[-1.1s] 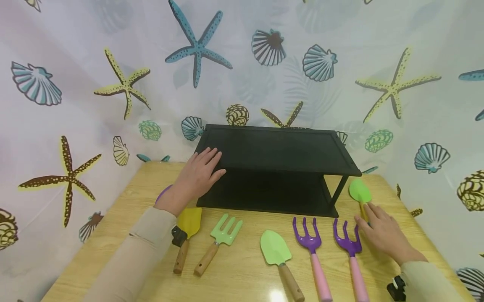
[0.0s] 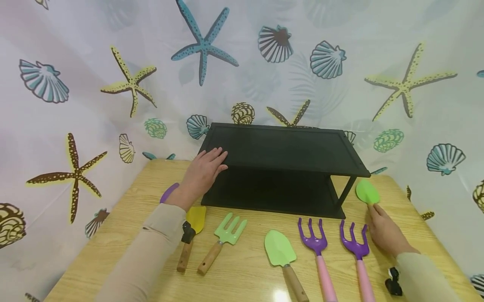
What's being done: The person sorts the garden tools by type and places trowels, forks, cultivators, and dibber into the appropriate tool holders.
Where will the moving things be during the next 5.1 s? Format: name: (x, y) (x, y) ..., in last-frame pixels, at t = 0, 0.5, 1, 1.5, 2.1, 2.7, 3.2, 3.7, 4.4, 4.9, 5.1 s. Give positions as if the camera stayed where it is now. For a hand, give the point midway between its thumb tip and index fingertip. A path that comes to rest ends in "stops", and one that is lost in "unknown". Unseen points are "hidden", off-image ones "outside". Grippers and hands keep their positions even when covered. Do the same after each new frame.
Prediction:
green trowel with yellow handle: (371, 200) (371, 200) (374, 188) (380, 169) (369, 146) (345, 142) (338, 144) stops
right hand: (365, 208) (367, 206) (371, 196) (377, 177) (367, 156) (344, 151) (336, 153) (334, 153) (352, 160) (365, 188) (368, 205)

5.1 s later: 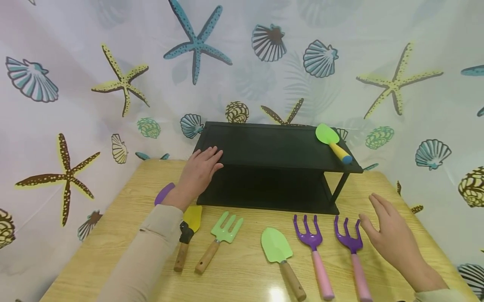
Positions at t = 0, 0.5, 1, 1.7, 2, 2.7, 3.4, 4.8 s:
purple cultivator with pink handle: (353, 252) (353, 252) (353, 251) (354, 248) (354, 248) (344, 236) (331, 210) (316, 186)
right hand: (360, 201) (358, 229) (344, 249) (348, 256) (350, 256) (344, 243) (330, 217) (313, 192)

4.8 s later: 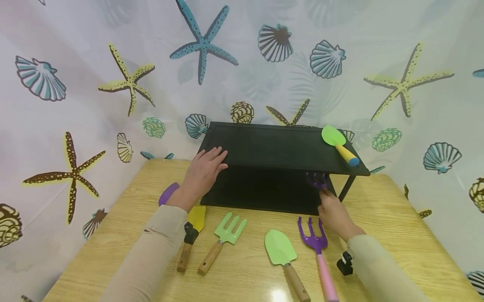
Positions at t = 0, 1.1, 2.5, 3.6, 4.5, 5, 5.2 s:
right hand: (319, 195) (316, 192) (324, 201) (319, 250) (322, 258) (325, 257) (325, 255)

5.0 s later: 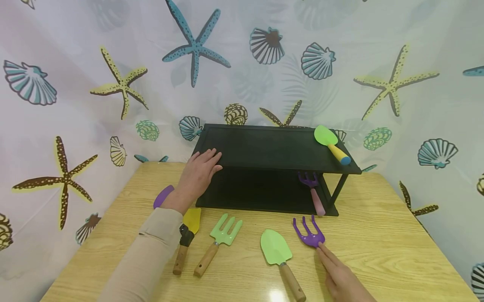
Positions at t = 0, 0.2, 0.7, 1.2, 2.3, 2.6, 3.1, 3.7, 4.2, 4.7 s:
purple cultivator with pink handle: (317, 246) (315, 245) (311, 233) (309, 216) (292, 190) (291, 187) (284, 185) (279, 183) stops
right hand: (319, 255) (319, 253) (315, 241) (312, 224) (293, 197) (290, 194) (282, 193) (276, 189) stops

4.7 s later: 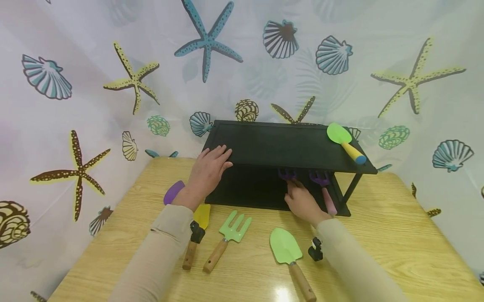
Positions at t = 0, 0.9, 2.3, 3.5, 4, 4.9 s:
light green trowel with wooden handle: (291, 260) (291, 260) (292, 259) (294, 255) (298, 241) (304, 199)
right hand: (286, 188) (305, 212) (293, 271) (298, 261) (304, 248) (310, 212)

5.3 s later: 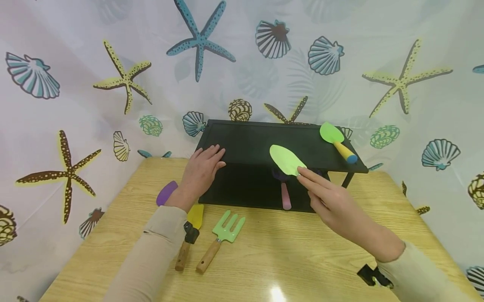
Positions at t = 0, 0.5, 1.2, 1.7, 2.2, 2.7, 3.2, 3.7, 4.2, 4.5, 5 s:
light green trowel with wooden handle: (299, 172) (305, 147) (301, 137) stops
right hand: (302, 184) (303, 157) (296, 146) (293, 145) (291, 141) (293, 137) (327, 133) (358, 149) (344, 163) (343, 165) (343, 169)

